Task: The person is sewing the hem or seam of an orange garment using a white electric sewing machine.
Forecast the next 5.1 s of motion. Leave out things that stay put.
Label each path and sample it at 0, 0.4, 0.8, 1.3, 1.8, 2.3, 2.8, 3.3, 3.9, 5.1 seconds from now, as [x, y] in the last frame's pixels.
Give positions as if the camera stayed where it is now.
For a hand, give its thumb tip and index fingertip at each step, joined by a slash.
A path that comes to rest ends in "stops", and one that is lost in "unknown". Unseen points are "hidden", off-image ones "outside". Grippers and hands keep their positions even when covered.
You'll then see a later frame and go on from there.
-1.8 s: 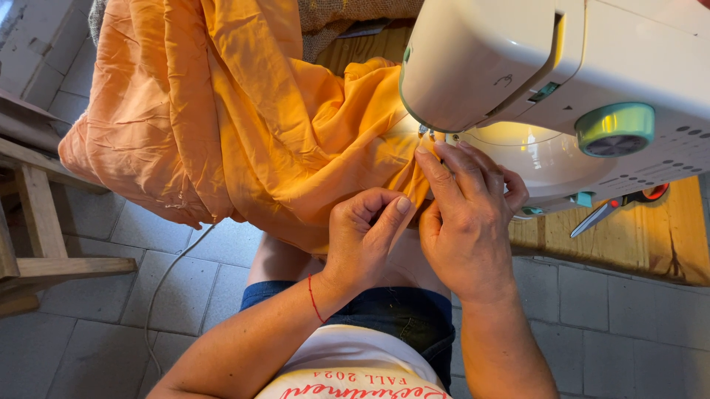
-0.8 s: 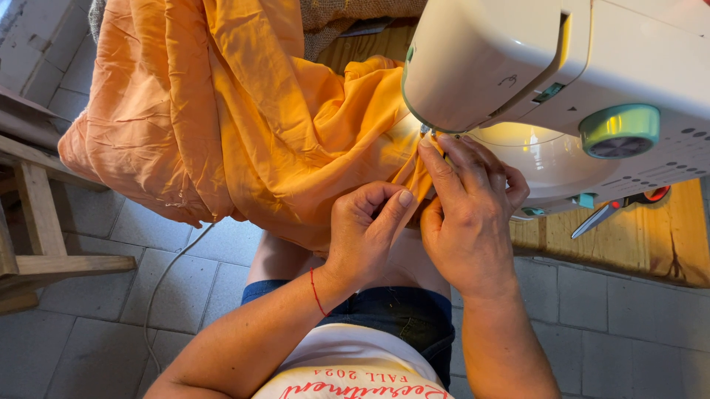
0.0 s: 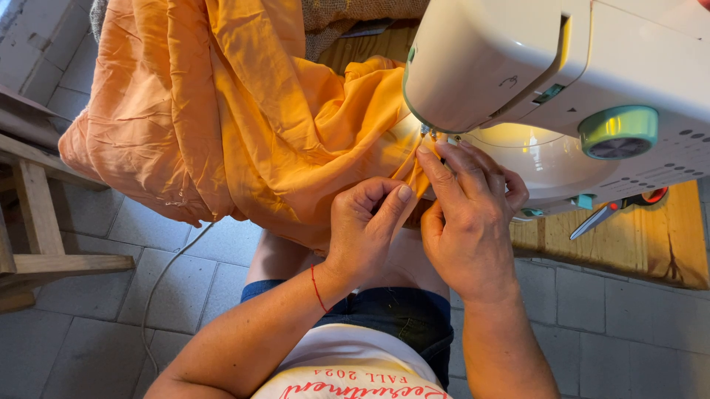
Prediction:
left hand: [408, 188]/[412, 201] [413, 194]/[412, 194] [361, 244]/[359, 245] [362, 224]/[362, 231] [377, 217]/[370, 207] [386, 217]/[385, 216] [416, 229]/[416, 230] [407, 226]/[406, 232] [403, 221]/[403, 224] [404, 213]/[404, 216]
right hand: [451, 204]/[420, 153] [445, 208]/[418, 157] [447, 212]/[418, 160] [446, 216]/[420, 162] [449, 216]/[420, 161] [451, 216]/[421, 162] [420, 191]/[426, 153] [433, 184]/[420, 159] stops

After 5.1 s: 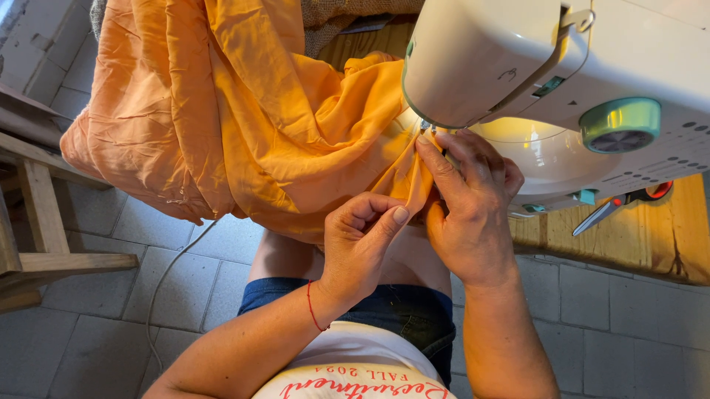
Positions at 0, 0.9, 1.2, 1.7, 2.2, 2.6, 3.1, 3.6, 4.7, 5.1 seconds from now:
left hand: [404, 210]/[404, 213] [404, 205]/[404, 208] [403, 202]/[404, 206] [404, 199]/[404, 204] [404, 195]/[405, 201] [404, 194]/[405, 198] [406, 193]/[405, 195] [411, 189]/[412, 198] [411, 184]/[413, 191] [412, 180]/[415, 187]
right hand: [435, 181]/[418, 143] [438, 194]/[419, 152] [437, 193]/[418, 150] [441, 202]/[421, 150] [444, 201]/[420, 154] stops

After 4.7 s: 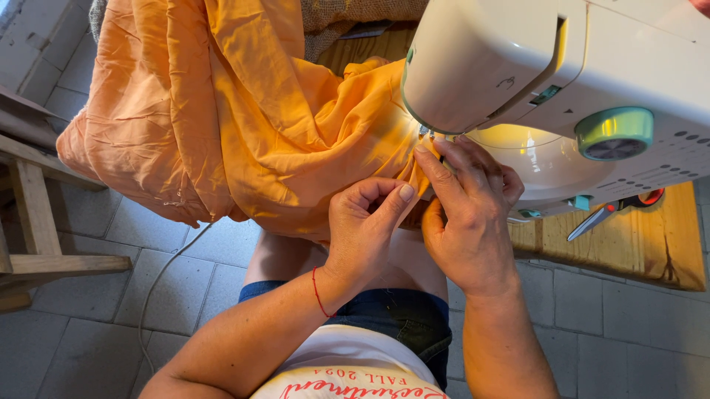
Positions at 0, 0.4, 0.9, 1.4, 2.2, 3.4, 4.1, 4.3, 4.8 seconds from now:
left hand: [410, 187]/[412, 195] [411, 184]/[414, 191] [412, 182]/[416, 187] [411, 180]/[416, 187] [419, 172]/[422, 183] [391, 241]/[376, 247] [371, 232]/[368, 222] [372, 233]/[373, 229] [408, 249]/[406, 264]
right hand: [444, 197]/[417, 151] [443, 201]/[418, 150] [444, 202]/[418, 156] [443, 202]/[418, 154] [448, 200]/[424, 155] [449, 205]/[416, 148] [448, 211]/[418, 152] [448, 211]/[418, 152] [430, 193]/[420, 153]

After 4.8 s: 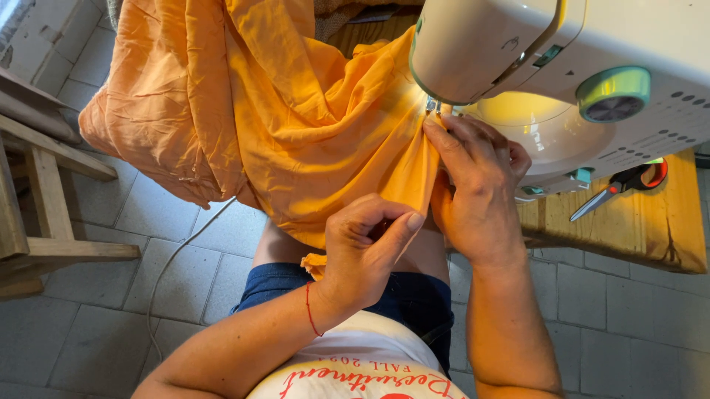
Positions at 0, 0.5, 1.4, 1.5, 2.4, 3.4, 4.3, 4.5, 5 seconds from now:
orange fabric garment: [280, 107] [278, 105] [277, 104] [278, 104] [278, 95] [276, 89] stops
left hand: [416, 214]/[413, 230] [407, 217]/[405, 234] [410, 217]/[408, 227] [410, 221]/[409, 230] [235, 38]/[234, 39] [397, 180]/[427, 128] [398, 172]/[431, 120] [399, 171]/[433, 119] [390, 198]/[426, 130]
right hand: [437, 167]/[428, 126] [430, 164]/[419, 149] [409, 201]/[398, 201] [409, 203]/[398, 201] [432, 208]/[408, 203] [421, 212]/[410, 208] [432, 201]/[411, 200] [436, 199]/[410, 198] [429, 192]/[411, 192]

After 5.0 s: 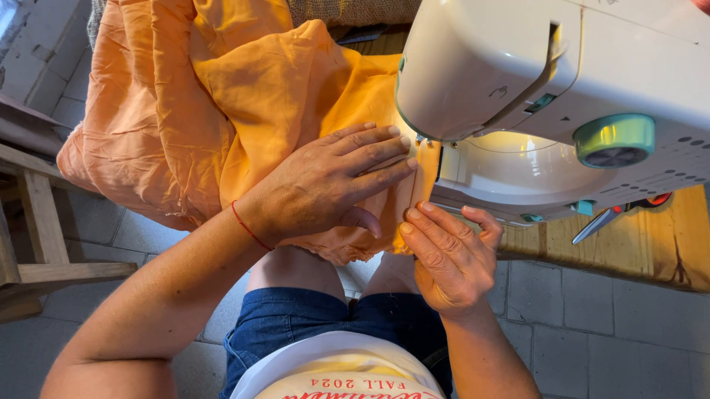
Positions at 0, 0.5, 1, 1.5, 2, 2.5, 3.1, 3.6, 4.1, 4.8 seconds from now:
orange fabric garment: [256, 125] [256, 125] [256, 125] [257, 122] [258, 122] [257, 123] [256, 123] [256, 123] [254, 124] [255, 147]
left hand: [380, 234]/[415, 165] [379, 233]/[419, 166] [382, 222]/[419, 159] [382, 237]/[417, 162] [374, 238]/[419, 170] [381, 228]/[419, 166] [379, 225]/[419, 162] [383, 217]/[419, 157] [385, 211]/[419, 155] [394, 242]/[384, 225]
right hand: [419, 233]/[400, 232] [425, 229]/[401, 228] [430, 227]/[403, 224] [427, 225]/[405, 219] [428, 222]/[405, 215] [432, 216]/[407, 210] [433, 210]/[408, 206] [435, 207]/[408, 203] [434, 206]/[408, 200] [414, 196]/[403, 197]

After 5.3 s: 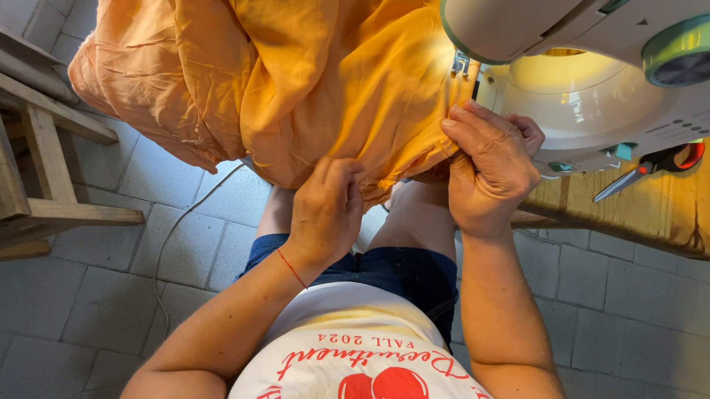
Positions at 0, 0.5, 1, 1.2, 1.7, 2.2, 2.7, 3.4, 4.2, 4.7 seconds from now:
left hand: [354, 182]/[357, 169] [350, 187]/[351, 186] [391, 189]/[382, 180] [351, 189]/[362, 175] [339, 122]/[345, 118] [411, 173]/[395, 146] [379, 192]/[385, 193] [393, 198]/[389, 182] [403, 203]/[405, 188] [409, 211]/[409, 199]
right hand: [442, 126]/[443, 127] [443, 123]/[445, 125] [441, 123]/[442, 126] [444, 122]/[444, 126] [441, 125]/[444, 128] [438, 126]/[444, 127] [445, 123]/[445, 126] [446, 126]/[442, 130] [442, 128]/[440, 129] [451, 117]/[446, 103]

